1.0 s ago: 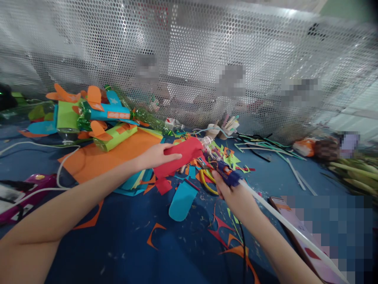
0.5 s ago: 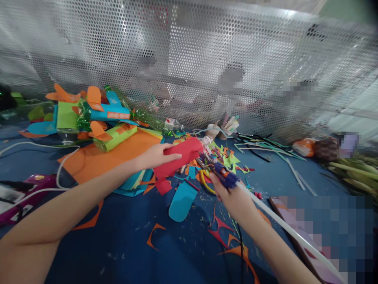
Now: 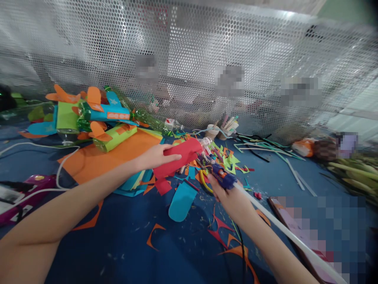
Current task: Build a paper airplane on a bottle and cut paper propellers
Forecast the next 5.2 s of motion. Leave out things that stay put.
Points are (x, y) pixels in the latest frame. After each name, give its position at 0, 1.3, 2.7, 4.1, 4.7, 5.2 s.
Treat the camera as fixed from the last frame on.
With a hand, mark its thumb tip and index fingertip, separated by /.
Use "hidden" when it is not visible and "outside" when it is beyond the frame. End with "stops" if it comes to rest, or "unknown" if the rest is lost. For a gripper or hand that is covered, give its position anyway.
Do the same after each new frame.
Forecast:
bottle wrapped in red paper: (179, 156) (175, 160) (184, 167) (186, 169) (184, 169) (183, 165)
blue paper wing: (182, 201) (182, 201) (206, 188) (206, 193) (207, 187) (212, 170)
left hand: (181, 157)/(177, 149) (178, 159)/(173, 150) (184, 169)/(180, 154) (185, 176)/(182, 158) (185, 172)/(181, 155) (187, 165)/(183, 150)

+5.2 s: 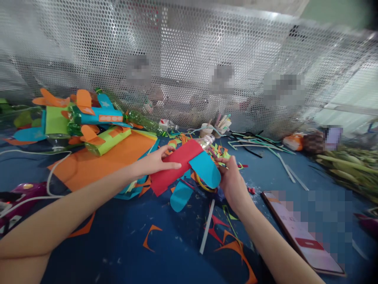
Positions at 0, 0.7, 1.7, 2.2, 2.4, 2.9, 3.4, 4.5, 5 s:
bottle wrapped in red paper: (177, 165) (180, 159) (187, 154) (179, 145) (178, 144) (182, 144) (184, 146) stops
dark blue glue gun: hidden hidden (223, 194) (221, 181) (217, 168) (203, 181) (193, 185) (193, 185) (189, 188)
blue paper wing: (206, 169) (199, 133) (170, 147) (158, 140) (157, 141) (159, 142) stops
left hand: (180, 165)/(177, 150) (168, 140)/(173, 141) (172, 161)/(173, 155) (167, 152)/(164, 153) (166, 151)/(165, 151) (164, 150)/(167, 151) (165, 152)/(171, 153) stops

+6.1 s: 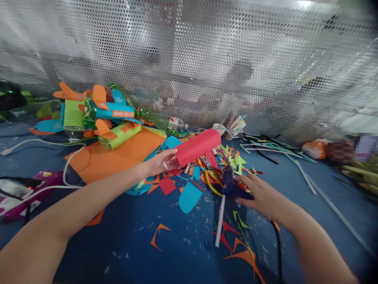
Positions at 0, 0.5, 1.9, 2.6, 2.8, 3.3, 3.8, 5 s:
bottle wrapped in red paper: (197, 148) (197, 148) (197, 149) (213, 162) (214, 162) (213, 161) (214, 162) (212, 159)
dark blue glue gun: (231, 187) (240, 195) stops
blue paper wing: (172, 143) (174, 142) (173, 143) (187, 149) (187, 149) (187, 149) (187, 150) (186, 147)
blue paper wing: (190, 196) (190, 196) (201, 193) (205, 202) (208, 203) (209, 199) (210, 198) (212, 195)
left hand: (177, 151)/(182, 152) (177, 152)/(182, 152) (178, 152)/(183, 154) (191, 163)/(196, 164) (191, 164)/(196, 165) (193, 166)/(198, 165) (194, 166)/(197, 164) (194, 168)/(194, 163)
right hand: (238, 197)/(235, 182) (201, 190)/(201, 188) (202, 187)/(202, 183) (203, 185)/(198, 185) (204, 184)/(201, 187) (208, 180)/(205, 183) (209, 178)/(206, 182) (206, 180)/(203, 181)

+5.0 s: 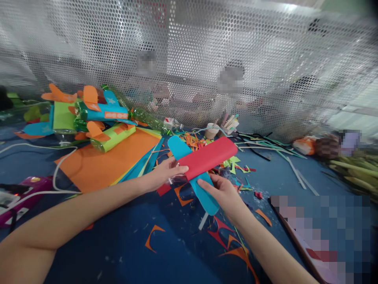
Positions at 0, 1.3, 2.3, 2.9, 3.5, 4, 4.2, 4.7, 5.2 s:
bottle wrapped in red paper: (205, 159) (208, 158) (196, 154) (202, 156) (185, 159) (181, 158) (177, 151) (167, 148) (170, 153)
blue paper wing: (179, 148) (180, 144) (174, 134) (196, 124) (195, 132) (193, 135) (196, 138) (186, 143) (191, 149)
blue paper wing: (205, 194) (205, 196) (184, 184) (170, 167) (149, 150) (150, 148) (155, 134) (154, 130) (160, 135)
left hand: (187, 168)/(188, 163) (190, 171)/(192, 159) (173, 162)/(179, 147) (155, 129)/(172, 140) (189, 166)/(192, 157) (184, 162)/(187, 156) (176, 152)/(176, 147) (166, 144)/(163, 139) (165, 145)/(161, 138)
right hand: (199, 180)/(196, 180) (202, 176)/(202, 186) (228, 161)/(226, 152) (219, 168)/(224, 157) (198, 179)/(198, 170) (192, 184)/(194, 170) (190, 189)/(189, 178) (198, 198)/(208, 208) (195, 195)/(206, 209)

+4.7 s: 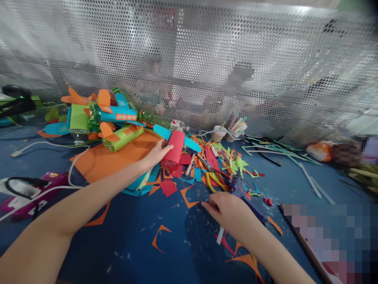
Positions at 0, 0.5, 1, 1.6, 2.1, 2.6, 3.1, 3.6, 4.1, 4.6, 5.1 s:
blue paper wing: (193, 145) (198, 151) stops
red paper strip: (211, 158) (211, 158) (211, 158) (211, 158) (210, 154) (226, 146) (206, 203) (200, 201) (209, 196) (195, 194) (201, 196)
left hand: (173, 145)/(170, 141) (172, 147)/(169, 139) (198, 193)/(202, 188) (201, 203)/(200, 195) (202, 202)/(201, 196) (201, 201)/(202, 195) (191, 177)/(195, 167) (192, 180)/(196, 167) (194, 179)/(195, 176) (191, 175)/(191, 168) (193, 180)/(192, 166)
right hand: (204, 201)/(214, 212) (202, 197)/(213, 212) (203, 190)/(203, 192) (214, 162)/(216, 162) (210, 160)/(216, 157) (224, 140)/(226, 138) (205, 179)/(201, 182) (201, 187)/(202, 184) (207, 181)/(206, 179) (207, 181)/(208, 179) (205, 184)/(208, 182)

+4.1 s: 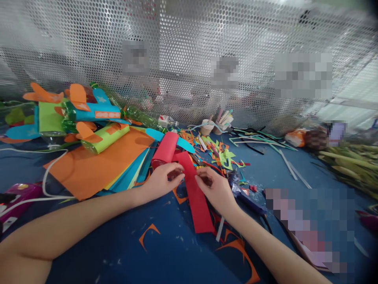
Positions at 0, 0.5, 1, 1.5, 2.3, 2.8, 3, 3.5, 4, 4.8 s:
red paper strip: (196, 193) (182, 194) (188, 195) (188, 191) (185, 165) (186, 167) (189, 194) (189, 201) (190, 194) (187, 193)
left hand: (183, 176)/(184, 172) (181, 172)/(180, 164) (182, 177)/(181, 163) (184, 179)/(183, 161) (182, 174)/(181, 158) (182, 177)/(182, 159) (181, 174)/(178, 152) (180, 174)/(183, 160) (184, 179)/(182, 154) (179, 176)/(183, 156)
right hand: (196, 177)/(195, 175) (196, 176)/(197, 174) (194, 179)/(198, 177) (196, 178)/(197, 177) (193, 184)/(188, 180) (192, 185)/(188, 179) (200, 192)/(187, 191) (194, 194)/(186, 191) (195, 184)/(197, 181) (194, 186)/(194, 185)

